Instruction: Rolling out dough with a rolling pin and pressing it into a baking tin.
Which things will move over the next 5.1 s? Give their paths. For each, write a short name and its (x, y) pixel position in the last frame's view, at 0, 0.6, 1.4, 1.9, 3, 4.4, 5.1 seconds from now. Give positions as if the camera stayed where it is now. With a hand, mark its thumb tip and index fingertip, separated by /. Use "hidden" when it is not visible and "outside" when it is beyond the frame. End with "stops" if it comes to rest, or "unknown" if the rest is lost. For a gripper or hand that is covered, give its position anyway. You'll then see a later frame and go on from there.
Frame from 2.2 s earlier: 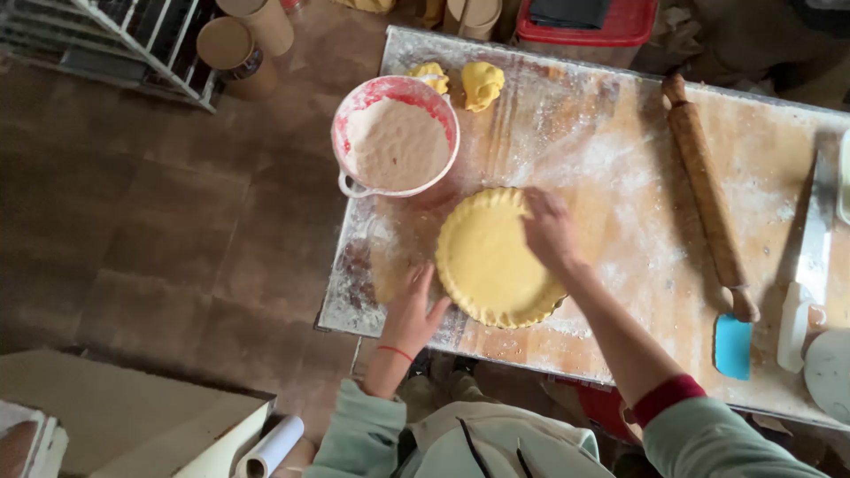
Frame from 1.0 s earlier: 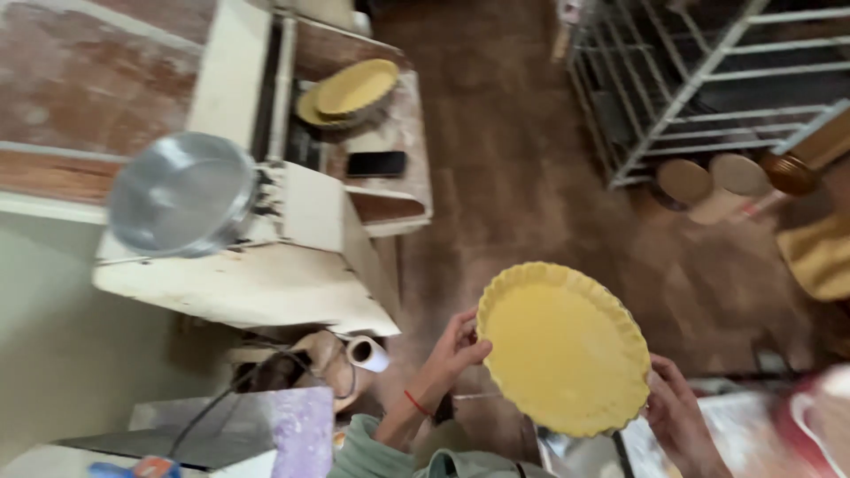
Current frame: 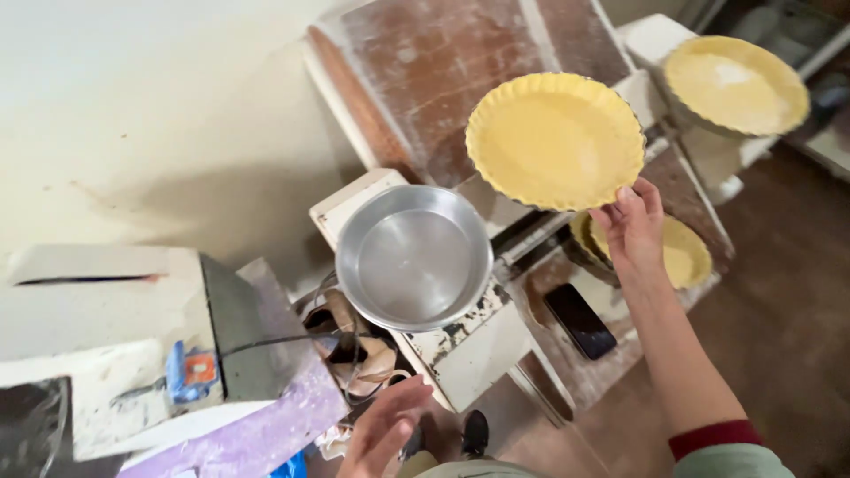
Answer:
fluted tart tin lined with dough: (555, 141) (534, 163) (503, 259) (577, 275) hidden hidden hidden
round silver baking tin: (413, 256) (367, 265) (359, 284) outside outside outside outside
left hand: (409, 422)/(416, 383) (316, 309)/(313, 286) (286, 333)/(296, 300) (670, 448)/(680, 390) unknown
right hand: (624, 195)/(628, 182) (624, 222)/(628, 204) (590, 290)/(589, 273) outside outside outside unknown

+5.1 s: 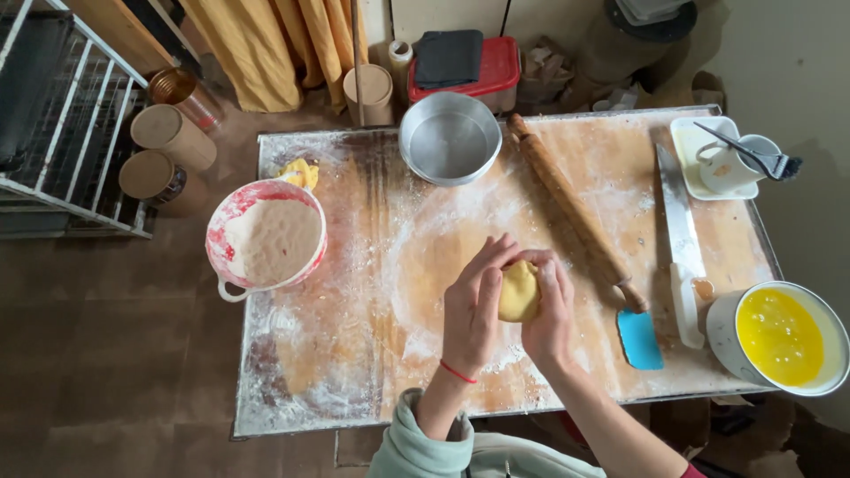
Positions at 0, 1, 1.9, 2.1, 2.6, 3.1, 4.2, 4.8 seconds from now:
large piece of yellow dough: (518, 291) (514, 289) (487, 265) (487, 278) (493, 267) (486, 261) (471, 275) (384, 313)
left hand: (497, 269)/(500, 236) (506, 269)/(510, 235) (507, 247)/(495, 237) (472, 239)/(475, 257) (483, 255)/(492, 238) (478, 264)/(466, 224) (474, 257)/(459, 240) (361, 297)/(365, 289)
right hand: (558, 263)/(525, 258) (547, 268)/(517, 261) (529, 289)/(517, 231) (537, 289)/(515, 231) (507, 255)/(502, 234) (488, 281)/(498, 238) (482, 315)/(487, 254) (403, 320)/(403, 275)

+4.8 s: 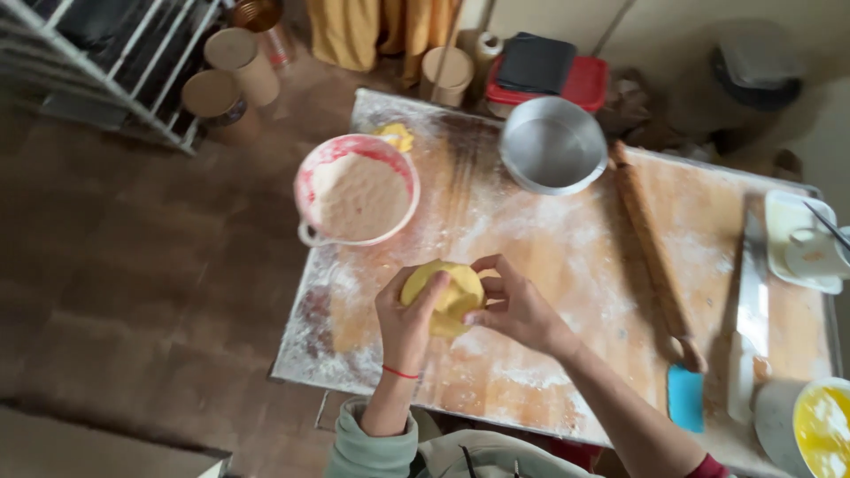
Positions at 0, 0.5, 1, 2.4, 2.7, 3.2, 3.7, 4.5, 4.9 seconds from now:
large piece of yellow dough: (444, 297) (322, 378) (345, 359) (533, 312) stops
wooden rolling pin: (657, 256) (657, 256) (657, 256) (657, 256) (656, 242) (624, 277) (564, 322) (563, 285) (560, 323)
left hand: (440, 276)/(439, 269) (275, 364)/(291, 350) (312, 336)/(326, 325) (512, 316)/(508, 305) (523, 305)/(518, 290) (547, 332)/(577, 289) (512, 330)/(500, 294) (516, 267)/(491, 229) (507, 334)/(505, 295)
right hand: (474, 309)/(476, 265) (380, 229)/(370, 214) (480, 222)/(479, 210) (545, 367)/(546, 309) (637, 274)/(674, 253) (651, 339)/(662, 315) (586, 323)/(601, 288) (597, 263)/(609, 240) (592, 338)/(611, 305)

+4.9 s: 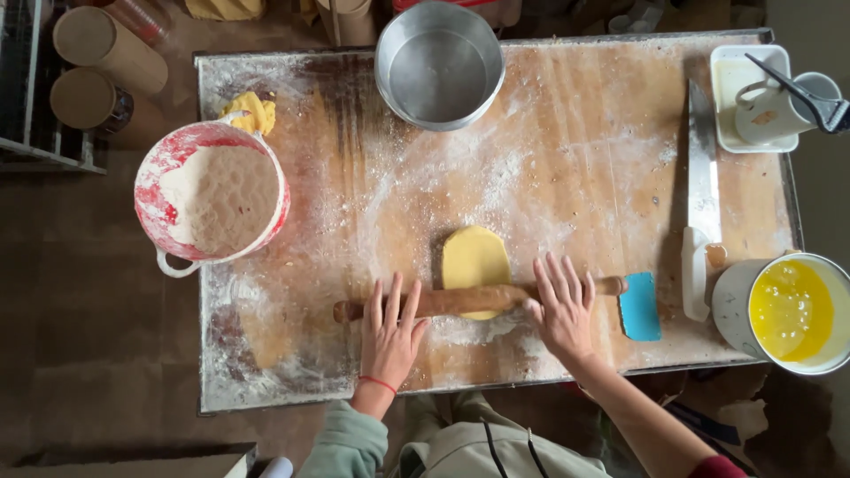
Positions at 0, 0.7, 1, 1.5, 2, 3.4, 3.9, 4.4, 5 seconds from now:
large piece of yellow dough: (475, 272) (479, 281) (466, 280) (464, 268) (464, 268) (464, 268) (465, 263) (460, 262) (471, 260)
wooden rolling pin: (478, 299) (483, 374) (474, 372) (462, 299) (463, 268) (458, 240) (464, 223) (465, 179) (468, 185)
left hand: (429, 319)/(416, 279) (398, 405)/(397, 376) (394, 408)/(390, 378) (402, 318)/(392, 282) (386, 247)/(374, 218) (404, 206)/(391, 190) (473, 330)/(463, 271) (462, 302)/(444, 254) (445, 261)/(436, 253)
right hand: (526, 298)/(541, 258) (459, 268)/(464, 245) (488, 277)/(495, 255) (511, 285)/(520, 265) (502, 222)/(506, 186) (496, 222)/(495, 202) (485, 214)/(480, 187) (485, 198)/(483, 163) (496, 255)/(497, 243)

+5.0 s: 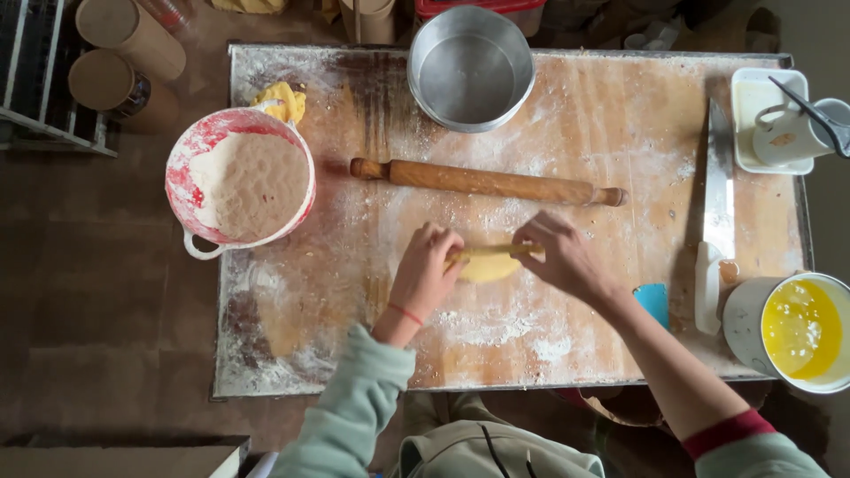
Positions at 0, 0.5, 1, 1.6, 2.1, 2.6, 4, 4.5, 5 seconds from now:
large piece of yellow dough: (487, 262) (486, 301) (479, 298) (473, 293) stops
wooden rolling pin: (489, 183) (489, 183) (489, 183) (489, 183) (489, 183) (481, 280) (472, 270) (469, 243) (479, 290)
left hand: (465, 261)/(456, 252) (463, 316)/(458, 311) (446, 347)/(450, 322) (247, 14)/(255, 8) (450, 284)/(449, 269) (415, 308)/(402, 256) (399, 253)/(385, 223) (398, 215)/(372, 181) (430, 339)/(399, 290)
right hand: (516, 257)/(518, 245) (522, 315)/(521, 313) (494, 377)/(490, 355) outside (490, 285)/(494, 238) (542, 287)/(538, 268) (518, 245)/(527, 211) (510, 211)/(523, 171) (528, 315)/(546, 272)

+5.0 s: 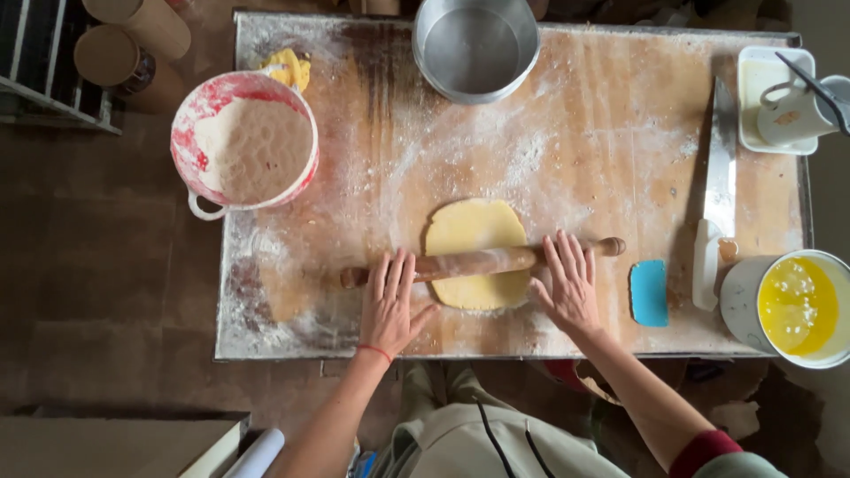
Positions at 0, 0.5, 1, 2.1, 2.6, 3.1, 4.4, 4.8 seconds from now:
large piece of yellow dough: (477, 254) (477, 254) (477, 254) (477, 254) (477, 254) (477, 254) (474, 263) (482, 272)
wooden rolling pin: (482, 262) (479, 282) (489, 327) (485, 303) (482, 268) (482, 213) (609, 180) (612, 185)
left hand: (436, 305)/(405, 257) (418, 239)/(391, 209) (436, 339)/(429, 310) (429, 280)/(404, 240) (421, 275)/(405, 239) (412, 170)/(396, 148) (458, 217)/(451, 210) (485, 249)/(475, 224)
right hand: (531, 283)/(550, 241) (519, 235)/(531, 207) (525, 339)/(526, 303) (514, 288)/(524, 248) (521, 280)/(545, 235) (519, 164)/(536, 133) (566, 234)/(599, 198) (491, 248)/(486, 240)

